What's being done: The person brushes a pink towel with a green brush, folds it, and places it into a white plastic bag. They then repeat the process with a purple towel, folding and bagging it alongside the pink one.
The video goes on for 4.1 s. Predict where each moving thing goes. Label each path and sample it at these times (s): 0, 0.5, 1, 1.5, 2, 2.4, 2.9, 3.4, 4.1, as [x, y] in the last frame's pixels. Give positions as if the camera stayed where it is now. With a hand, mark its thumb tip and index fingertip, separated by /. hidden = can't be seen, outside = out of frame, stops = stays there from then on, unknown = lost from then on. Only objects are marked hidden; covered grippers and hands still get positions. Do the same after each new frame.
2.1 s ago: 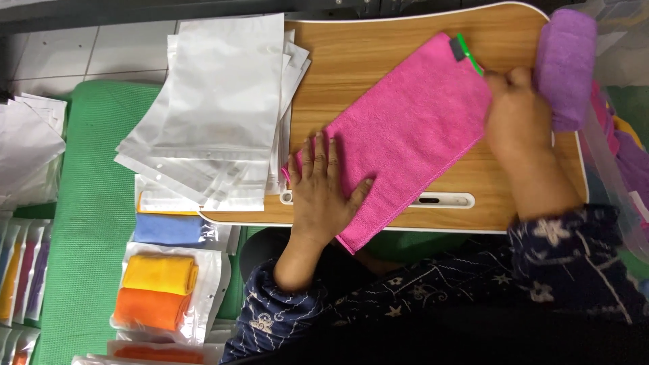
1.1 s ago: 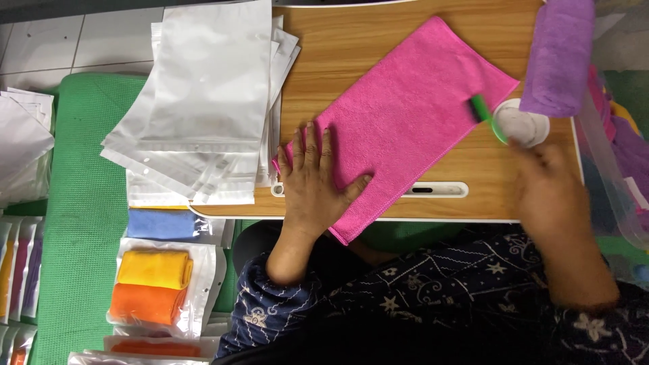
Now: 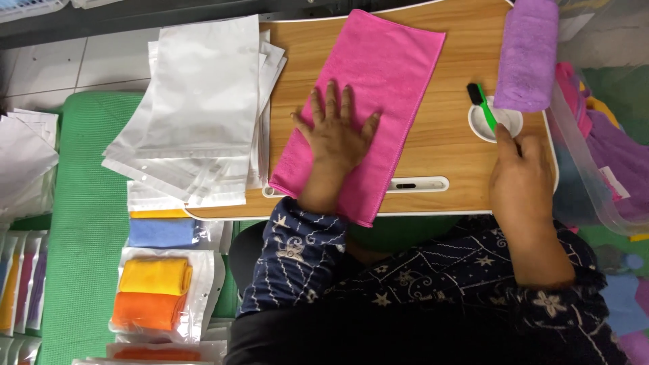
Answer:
pink towel: [362, 117] [363, 114] [372, 149] [380, 122] stops
left hand: [382, 111]/[348, 81] [343, 157]/[321, 125] [342, 191]/[352, 183] [326, 163]/[329, 140] [332, 151]/[335, 123] [336, 147]/[336, 121] [330, 153]/[329, 124] [383, 154]/[366, 118] [386, 146]/[368, 108]
right hand: [506, 158]/[501, 125] [366, 228]/[353, 201] [415, 224]/[404, 230] [427, 158]/[446, 106] [424, 138]/[415, 120] [400, 137]/[392, 114] [371, 167]/[368, 131] [380, 162]/[374, 127] [406, 78]/[406, 50]

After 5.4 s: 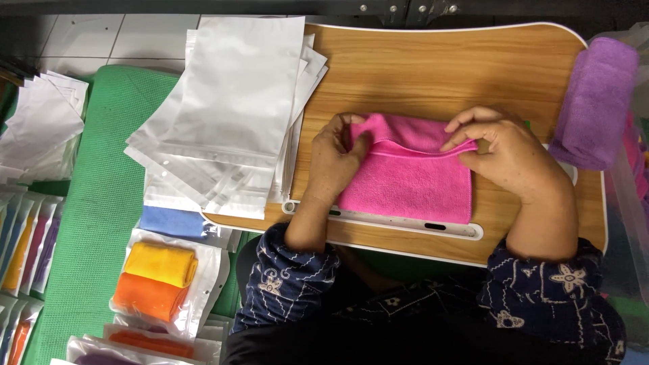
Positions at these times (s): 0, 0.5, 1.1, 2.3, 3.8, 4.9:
pink towel: [409, 167] [403, 166] [405, 167] [401, 166] [405, 160] [421, 145]
left hand: [366, 136]/[366, 126] [356, 147]/[358, 130] [357, 153]/[362, 136] [343, 154]/[342, 134] [356, 178]/[351, 144] [413, 172]/[420, 128]
right hand: [459, 158]/[440, 151] [467, 137]/[454, 136] [453, 154]/[456, 160] [447, 152]/[448, 118] [449, 167]/[455, 133] [444, 126]/[467, 80]

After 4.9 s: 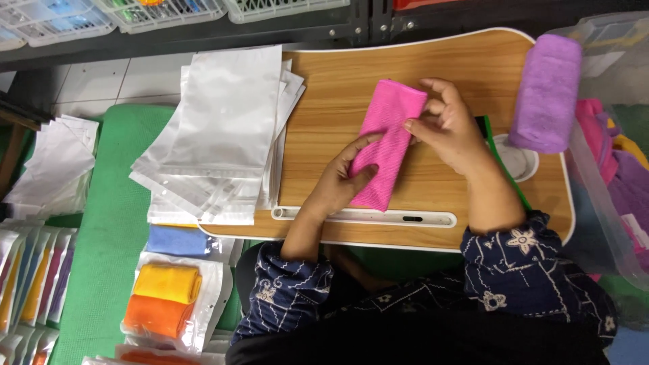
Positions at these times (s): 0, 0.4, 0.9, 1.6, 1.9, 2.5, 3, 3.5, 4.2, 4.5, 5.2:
pink towel: [387, 144] [419, 108] [497, 82] [489, 79] [489, 87] [485, 81] [469, 87] [484, 92] [479, 97] [479, 97] [481, 84]
purple towel: [548, 93] [547, 92] [537, 89] stops
green brush: [500, 162] [500, 162] [500, 162] [500, 162] [500, 162] [513, 165] [528, 175] [536, 124] [535, 124] [534, 126] [533, 133]
white plastic bag: [227, 130] [227, 130] [227, 130] [227, 130] [227, 130] [227, 130] [227, 130] [227, 130] [234, 135] [222, 125] [346, 124]
left hand: [381, 168]/[382, 129] [420, 127]/[414, 86] [502, 101]/[494, 60] [522, 102]/[509, 67] [517, 148]/[502, 85] [473, 135]/[496, 98] [476, 141]/[488, 117] [488, 160]/[507, 124] [225, 179]/[236, 159] [236, 154]/[238, 154] [423, 161]/[406, 152]
right hand: [407, 126]/[421, 84] [548, 98]/[579, 78] [540, 108]/[555, 81] [552, 100]/[565, 83] [546, 101]/[554, 89] [523, 176]/[518, 156] [533, 193]/[528, 164] [545, 139]/[539, 114] [526, 138]/[534, 116] [521, 137]/[529, 111] [445, 132]/[459, 106]

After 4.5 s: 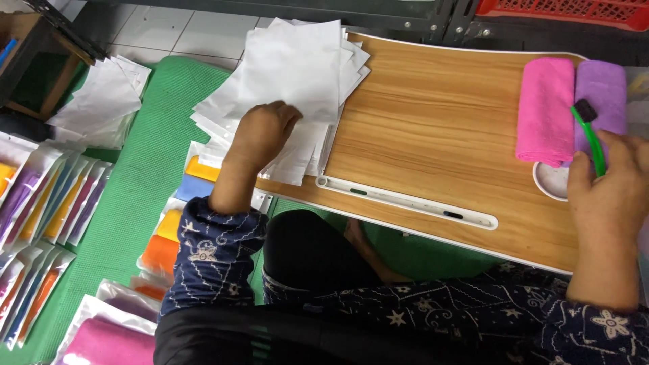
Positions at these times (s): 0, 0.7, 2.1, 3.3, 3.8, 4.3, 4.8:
pink towel: [546, 111] [549, 99] [476, 125] [523, 150] [490, 182] [487, 192] [488, 201]
white plastic bag: [289, 86] [404, 112] [398, 111] [407, 122] [400, 118] [397, 117] [407, 103]
left hand: [297, 115]/[296, 117] [472, 163]/[455, 152] [484, 99]/[475, 96] [428, 184]/[422, 177] [417, 170]/[417, 163] [433, 179]/[435, 164] [423, 168]/[432, 149]
right hand: [583, 157]/[597, 132] [500, 140]/[520, 117] [498, 136]/[518, 109] [540, 137]/[544, 133] [504, 170]/[508, 159] [494, 181]/[503, 148] [493, 187]/[488, 162]

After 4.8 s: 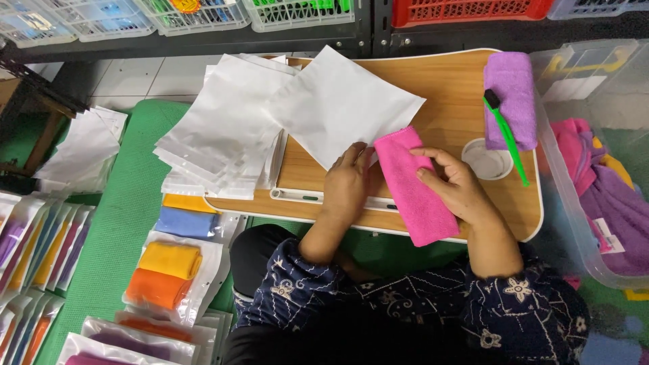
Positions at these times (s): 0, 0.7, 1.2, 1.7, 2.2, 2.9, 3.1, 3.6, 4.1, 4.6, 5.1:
pink towel: [416, 187] [414, 186] [409, 189] [400, 176] [381, 152] [347, 127] [344, 123] [345, 123] [340, 119] stops
purple towel: [510, 101] [510, 101] [510, 101] [510, 101] [510, 101] [510, 101] [510, 101] [510, 101] [510, 101] [504, 107] [444, 119]
green brush: [508, 135] [508, 135] [508, 135] [508, 135] [508, 135] [508, 135] [508, 135] [508, 135] [508, 135] [497, 149] [461, 160]
white plastic bag: [343, 112] [347, 112] [373, 122] [379, 127] [382, 128] [375, 126] [376, 126] [375, 126] [369, 125] [363, 121] [363, 121]
left hand: [365, 167]/[370, 149] [366, 164]/[370, 133] [382, 181]/[396, 151] [386, 189]/[406, 160] [390, 191]/[410, 165] [385, 195]/[405, 169] [381, 195]/[402, 172] [376, 192]/[401, 167] [366, 189]/[387, 165] [388, 185]/[400, 169] [428, 100]/[409, 96]
right hand: [419, 174]/[411, 152] [415, 175]/[414, 142] [426, 196]/[429, 159] [420, 236]/[407, 194] [410, 192]/[396, 174] [373, 155]/[364, 135] [363, 145]/[352, 122] [366, 155]/[353, 133] [472, 139]/[469, 139] [488, 131]/[523, 97] [453, 153]/[466, 102]

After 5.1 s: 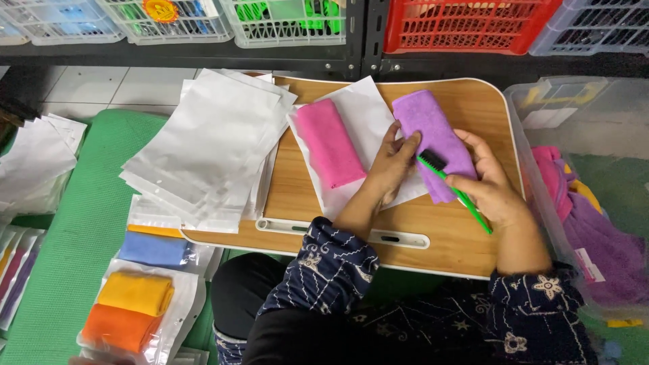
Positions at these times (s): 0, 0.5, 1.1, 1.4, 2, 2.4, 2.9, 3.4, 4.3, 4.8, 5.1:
purple towel: [434, 145] [408, 126] [413, 128] [430, 140] [462, 172] [460, 203] [451, 221] [438, 224] [441, 216] [433, 205] [430, 202]
green brush: [456, 191] [459, 170] [457, 143] [469, 149] [507, 168] stops
left hand: [422, 129]/[400, 121] [394, 135]/[371, 127] [414, 149]/[397, 109] [422, 157]/[414, 112] [443, 220]/[452, 186] [381, 210]/[381, 183] [367, 198]/[382, 190] [374, 195]/[390, 166] [381, 198]/[398, 169] [388, 200]/[404, 174] [387, 202]/[403, 177]
right hand: [447, 181]/[458, 131] [461, 178]/[457, 152] [477, 167]/[465, 143] [494, 139]/[473, 124] [469, 152]/[496, 118] [458, 175]/[476, 131] [449, 195]/[455, 156] [428, 203]/[441, 177] [430, 195]/[443, 185] [430, 186]/[439, 176] [434, 188]/[443, 175]

